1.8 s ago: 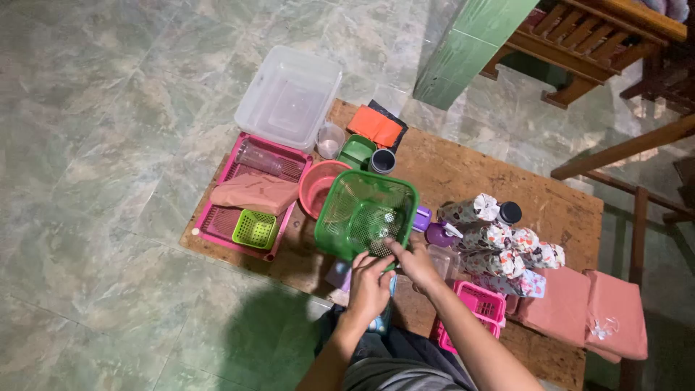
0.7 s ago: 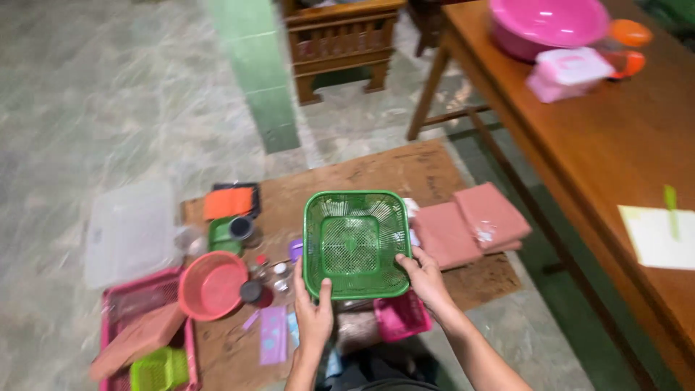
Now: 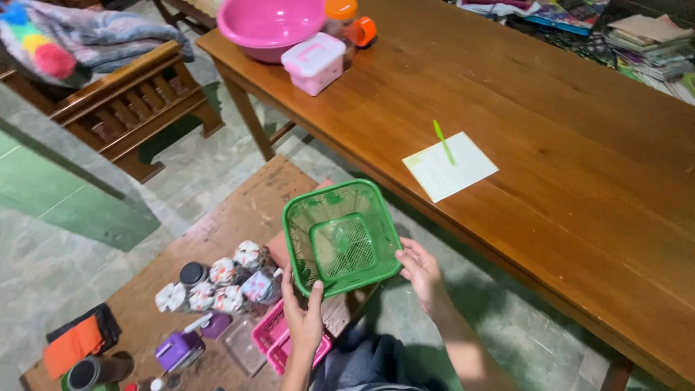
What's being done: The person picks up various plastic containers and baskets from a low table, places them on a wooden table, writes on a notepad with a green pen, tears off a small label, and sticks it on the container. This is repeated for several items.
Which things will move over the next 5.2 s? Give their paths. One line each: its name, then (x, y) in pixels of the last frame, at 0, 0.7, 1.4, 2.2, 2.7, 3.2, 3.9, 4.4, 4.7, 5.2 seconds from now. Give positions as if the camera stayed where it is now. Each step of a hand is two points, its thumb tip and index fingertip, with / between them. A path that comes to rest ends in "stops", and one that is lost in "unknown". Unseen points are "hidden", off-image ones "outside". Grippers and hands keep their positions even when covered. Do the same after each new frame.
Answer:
green square mesh basket: (343, 238) (403, 131) (415, 82) stops
green pen: (443, 142) (443, 142) (443, 142) (460, 143) (479, 149) (469, 166) stops
left hand: (317, 283)/(292, 262) (377, 176)/(362, 161) (398, 126)/(385, 121) (434, 174)/(421, 157) stops
right hand: (401, 252)/(395, 240) (451, 148)/(441, 144) (458, 93)/(447, 92) (459, 153)/(472, 154) (457, 152)/(457, 154) (442, 167)/(440, 163) (440, 163)/(438, 160) stops

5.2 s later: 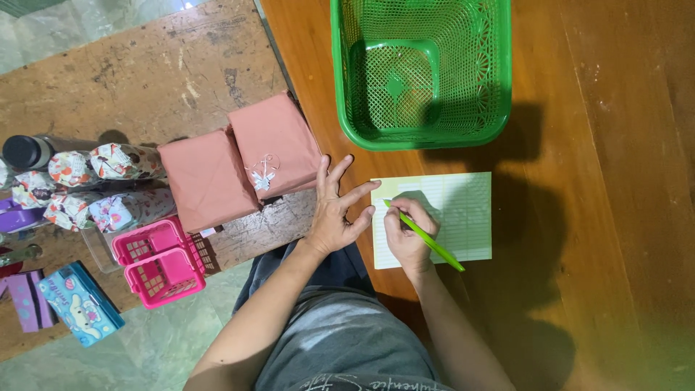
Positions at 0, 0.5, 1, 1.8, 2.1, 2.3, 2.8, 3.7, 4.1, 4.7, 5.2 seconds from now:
green pen: (424, 235) (423, 237) (437, 236) (430, 236) (429, 238) (430, 238) (429, 241) (379, 260) (430, 303) stops
left hand: (371, 211)/(375, 185) (372, 210)/(376, 186) (371, 210)/(376, 185) (371, 210)/(375, 185) (371, 210)/(374, 186) (370, 210)/(374, 186) (369, 210)/(373, 185) (369, 196)/(365, 179) (375, 196)/(376, 178) (376, 204)/(379, 177) (374, 205)/(377, 178)
right hand: (396, 207)/(394, 204) (397, 208)/(396, 203) (408, 206)/(408, 202) (403, 207)/(402, 204) (404, 207)/(402, 204) (404, 206)/(404, 203) (406, 206)/(406, 204) (392, 205)/(395, 187) (396, 202)/(401, 189) (387, 200)/(389, 197) (394, 198)/(392, 200)

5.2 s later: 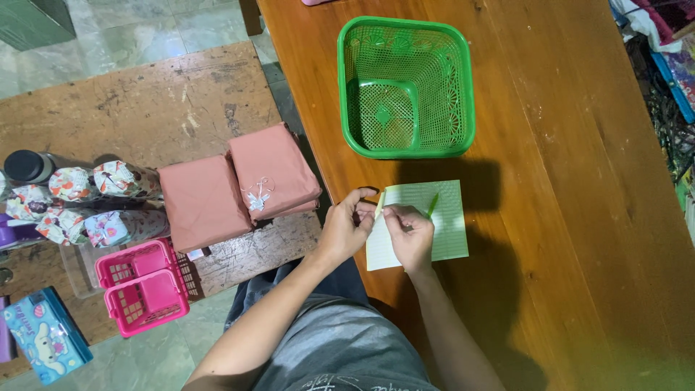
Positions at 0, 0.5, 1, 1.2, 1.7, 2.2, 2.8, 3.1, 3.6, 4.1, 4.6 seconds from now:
green square mesh basket: (406, 88) (406, 88) (406, 88) (406, 88) (406, 88) (406, 88) (406, 88) (406, 88) (406, 88) (406, 88) (420, 90)
small white label: (380, 204) (391, 206) (393, 208) (391, 204) (383, 182) (378, 162) (377, 159) (379, 158) (378, 158) (381, 156) (386, 155)
left hand: (371, 215)/(374, 192) (366, 211)/(370, 194) (391, 215)/(391, 203) (385, 206)/(389, 199) (366, 184)/(373, 183) (366, 166)/(365, 159) (367, 164)/(339, 143) (368, 158)/(341, 143) (368, 159)/(341, 144) (365, 158)/(347, 142) (370, 157)/(356, 140)
right hand: (387, 211)/(386, 214) (402, 212)/(400, 214) (399, 220)/(395, 206) (402, 218)/(398, 203) (395, 183)/(394, 181) (389, 162)/(390, 166) (388, 157)/(390, 162) (388, 156)/(391, 163) (382, 155)/(399, 166) (403, 161)/(412, 145) (399, 157)/(410, 146)

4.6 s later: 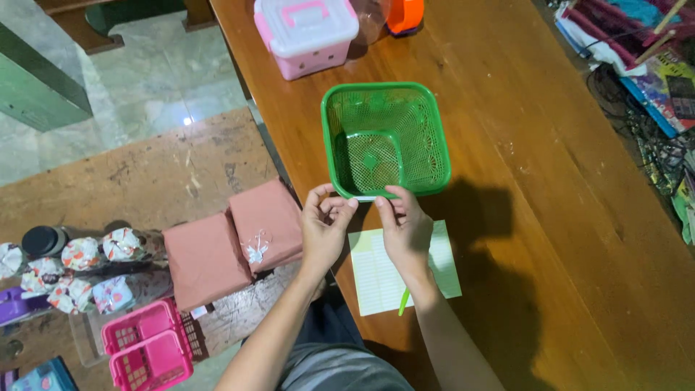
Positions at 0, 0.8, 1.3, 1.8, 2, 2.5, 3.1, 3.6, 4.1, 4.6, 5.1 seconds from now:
green square mesh basket: (386, 141) (446, 112) (472, 85) (483, 51) (480, 33) (475, 18) (475, 18) (475, 18) (475, 18) hidden hidden
small white label: (366, 199) (496, 32) (496, 32) (496, 32) (496, 32) (496, 32) (496, 32) (496, 32) hidden hidden hidden
left hand: (353, 202)/(339, 188) (382, 190)/(371, 166) (384, 188)/(371, 166) (387, 190)/(373, 168) (388, 190)/(374, 167) (386, 187)/(373, 165) (373, 188)/(371, 171) (325, 229)/(333, 218) (268, 298)/(269, 283) outside/(237, 385) outside
right hand: (378, 200)/(388, 188) (404, 176)/(425, 151) (448, 131)/(460, 116) (461, 88)/(481, 71) (454, 72)/(479, 53) (422, 91)/(454, 70) (382, 182)/(387, 165) (322, 227)/(325, 209) (278, 292)/(270, 279) (261, 354)/(256, 344) outside

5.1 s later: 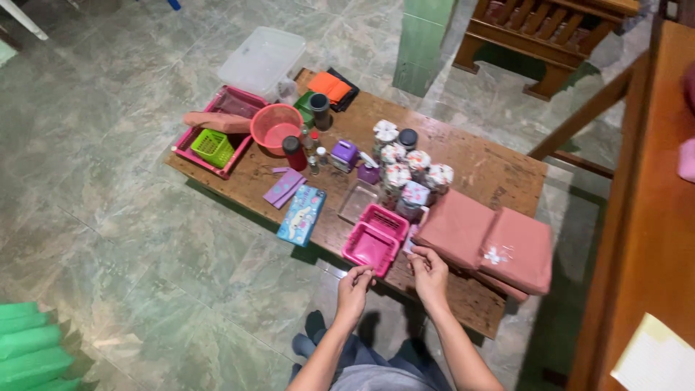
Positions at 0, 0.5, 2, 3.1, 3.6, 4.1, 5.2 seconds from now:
round coral plastic colander: (277, 127) (277, 127) (277, 127) (263, 100) (259, 73) (277, 69) (350, 199)
left hand: (368, 273)/(373, 268) (260, 226)/(268, 222) (256, 115)/(261, 124) (250, 109)/(252, 109) (228, 83)/(232, 83) (237, 67)/(238, 60) (305, 184)/(321, 167)
right hand: (414, 255)/(411, 249) (318, 206)/(316, 203) (267, 94)/(273, 96) (262, 94)/(265, 99) (266, 74)/(281, 82) (292, 96)/(305, 88) (349, 245)/(371, 242)

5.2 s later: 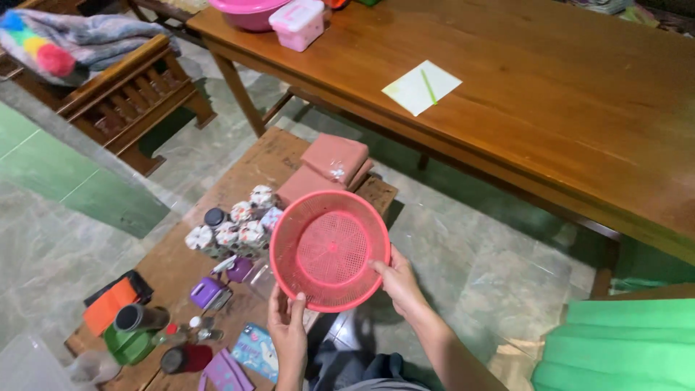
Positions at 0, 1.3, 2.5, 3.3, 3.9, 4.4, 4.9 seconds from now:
green pen: (429, 87) (429, 87) (429, 87) (448, 88) stops
round coral plastic colander: (330, 250) (403, 58) (409, 8) stops
left hand: (300, 297)/(284, 278) (357, 130)/(347, 121) (418, 101)/(408, 94) stops
right hand: (371, 262)/(370, 243) (431, 89)/(429, 84) (445, 71)/(443, 73) (432, 86)/(431, 86) (425, 91)/(420, 91) stops

